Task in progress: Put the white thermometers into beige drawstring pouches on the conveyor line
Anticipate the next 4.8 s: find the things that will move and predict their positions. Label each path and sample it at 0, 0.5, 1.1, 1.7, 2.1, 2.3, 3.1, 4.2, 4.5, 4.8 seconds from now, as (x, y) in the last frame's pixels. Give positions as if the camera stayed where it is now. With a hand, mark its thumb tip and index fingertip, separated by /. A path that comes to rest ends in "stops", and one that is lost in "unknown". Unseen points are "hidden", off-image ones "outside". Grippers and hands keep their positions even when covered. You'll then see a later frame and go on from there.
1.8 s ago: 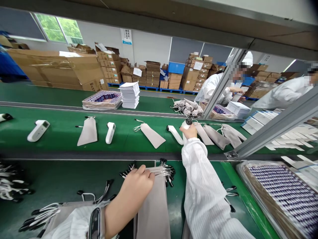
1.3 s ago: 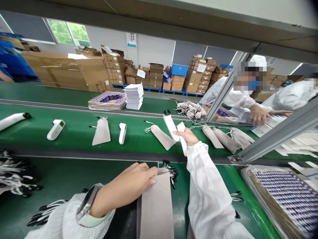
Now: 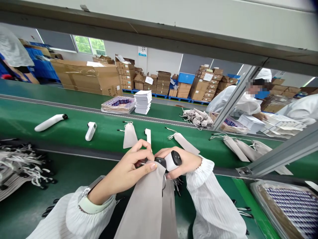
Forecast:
white thermometer: (172, 161) (184, 150) (164, 175) (156, 203) (160, 176) (211, 135) (193, 141) (178, 157) (176, 159) (173, 168)
white thermometer: (148, 136) (148, 136) (148, 136) (148, 136) (148, 136) (148, 136) (189, 138) (167, 136) (160, 155) hidden
beige drawstring pouch: (144, 202) (133, 178) (132, 215) (130, 224) (145, 195) (197, 144) (227, 153) stops
beige drawstring pouch: hidden hidden hidden hidden hidden (148, 224) (162, 210) (163, 199) (158, 203) (153, 203)
left hand: (156, 163)/(152, 170) (140, 154)/(139, 152) (117, 159)/(127, 168) (130, 154)/(134, 163) (131, 138)/(132, 135) (145, 183)/(148, 173) (156, 175)/(162, 178) (162, 164)/(163, 166) (161, 165)/(159, 167) (164, 171)/(158, 176)
right hand: (171, 180)/(155, 168) (179, 156)/(171, 137) (162, 201)/(157, 188) outside/(151, 218) (144, 198)/(154, 172) (195, 136)/(204, 132) (190, 145)/(192, 142) (169, 150)/(171, 125) (171, 166)/(160, 151) (173, 185)/(156, 172)

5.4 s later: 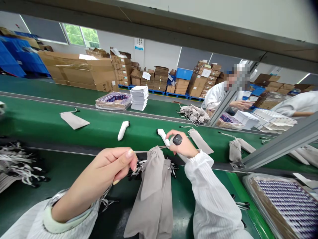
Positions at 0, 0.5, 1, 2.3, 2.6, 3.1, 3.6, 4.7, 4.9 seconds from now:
white thermometer: (177, 144) (195, 142) (214, 134) (190, 146) (178, 150) (175, 162) (185, 173) (173, 214) (174, 168)
white thermometer: (163, 137) (163, 137) (163, 137) (182, 134) (170, 134) hidden hidden hidden hidden
beige drawstring pouch: (152, 174) (175, 144) (198, 142) (254, 148) stops
beige drawstring pouch: hidden (145, 202) (147, 199) (147, 201) (155, 191) (142, 193) (131, 197) (135, 186) (177, 199)
left hand: (137, 152)/(136, 171) (152, 162)/(160, 157) (148, 166)/(155, 171) (158, 168)/(155, 174) (157, 158)/(157, 166) (154, 155)/(155, 160) (147, 158)/(143, 164) (162, 236)/outside (164, 210)/(168, 221)
right hand: (169, 149)/(165, 139) (182, 139)/(181, 132) (211, 126)/(214, 123) (184, 134)/(186, 128) (171, 135)/(179, 119) (170, 174)/(158, 163) (175, 170)/(170, 159) (152, 221)/(152, 202) (161, 169)/(163, 162)

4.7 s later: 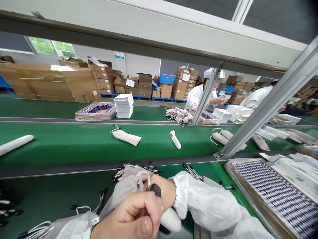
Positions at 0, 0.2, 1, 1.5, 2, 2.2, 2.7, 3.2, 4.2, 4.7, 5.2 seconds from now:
white thermometer: (164, 209) (161, 167) (186, 134) (198, 146) (174, 146) (168, 147) (169, 159) (170, 175) (179, 136) (183, 137) (157, 151)
white thermometer: (175, 139) (175, 139) (186, 136) (189, 135) (161, 139) (151, 141) (149, 161) hidden hidden hidden hidden
beige drawstring pouch: (124, 189) (161, 191) (166, 137) (215, 139) stops
beige drawstring pouch: (146, 195) (146, 195) (157, 197) (154, 198) (161, 198) (156, 197) (145, 201) (138, 210) (166, 143) (186, 147) (186, 147)
beige drawstring pouch: hidden hidden hidden hidden hidden hidden (158, 223) (158, 223) (151, 212) (156, 205) (155, 201)
left hand: (150, 222)/(150, 235) (152, 202)/(156, 211) (138, 172)/(144, 175) (136, 171)/(142, 171) (157, 178)/(159, 185) (155, 174)/(155, 180) (155, 177)/(151, 178) (148, 171)/(145, 173) (139, 178)/(143, 175) (148, 175)/(150, 178) (154, 169)/(152, 173)
right hand: (145, 221)/(144, 203) (150, 170)/(151, 164) (183, 135)/(183, 133) (190, 138)/(192, 135) (168, 146)/(160, 133) (159, 153)/(155, 139) (166, 175)/(149, 151) (167, 187)/(147, 171) (173, 130)/(173, 129) (177, 129)/(181, 126) (154, 143)/(156, 142)

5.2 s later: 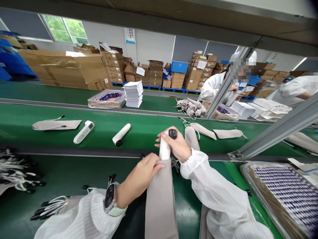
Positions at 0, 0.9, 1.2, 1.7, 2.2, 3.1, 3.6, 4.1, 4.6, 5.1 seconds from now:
white thermometer: (121, 134) (121, 134) (121, 134) (132, 141) (147, 139) hidden hidden hidden hidden hidden
white thermometer: (84, 132) (84, 132) (84, 132) (84, 132) (84, 132) (84, 132) (84, 132) (84, 132) (84, 132) (156, 132)
beige drawstring pouch: (160, 199) (150, 184) (176, 141) (217, 139) stops
beige drawstring pouch: hidden (155, 216) (155, 216) (138, 202) (139, 197) (144, 177) (147, 156) (176, 140) (182, 136) (222, 140)
beige drawstring pouch: hidden hidden hidden hidden hidden (168, 193) (168, 193) (168, 193) (161, 194) (163, 196)
left hand: (161, 163)/(159, 166) (156, 165)/(161, 168) (164, 171)/(165, 158) (155, 169)/(158, 168) unknown
right hand: (163, 135)/(165, 135) (155, 174)/(148, 141) (178, 131)/(185, 120) (147, 140)/(141, 140) (164, 131)/(169, 117) (163, 128)/(160, 134) (144, 174)/(139, 162) unknown

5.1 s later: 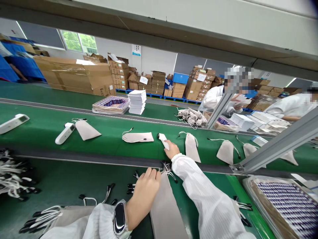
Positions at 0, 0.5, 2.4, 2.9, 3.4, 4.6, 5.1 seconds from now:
white thermometer: (163, 141) (171, 149) hidden hidden hidden hidden hidden
white thermometer: (65, 133) (65, 133) (65, 133) (65, 133) (112, 138) hidden hidden
beige drawstring pouch: (166, 209) (164, 205) (191, 149) (200, 151) stops
beige drawstring pouch: hidden hidden (168, 190) (163, 198) hidden (142, 194) (155, 190)
left hand: (152, 180)/(157, 180) (163, 176)/(160, 181) (173, 217)/(169, 206) (155, 175)/(161, 165) unknown
right hand: (162, 150)/(164, 141) (175, 137)/(182, 118) (190, 140)/(197, 132) (132, 148)/(130, 142) (119, 138)/(120, 132) (162, 140)/(159, 149) (152, 186)/(141, 172)

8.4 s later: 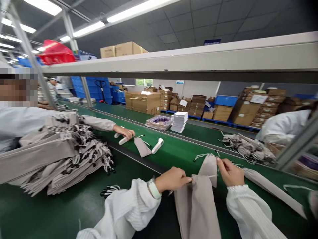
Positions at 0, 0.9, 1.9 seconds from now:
beige drawstring pouch: (204, 206) (243, 192) (244, 196)
left hand: (193, 178)/(188, 183) (197, 179)/(198, 179) (199, 181)/(196, 180)
right hand: (216, 160)/(217, 168) (220, 169)/(217, 162) (216, 174)/(214, 169)

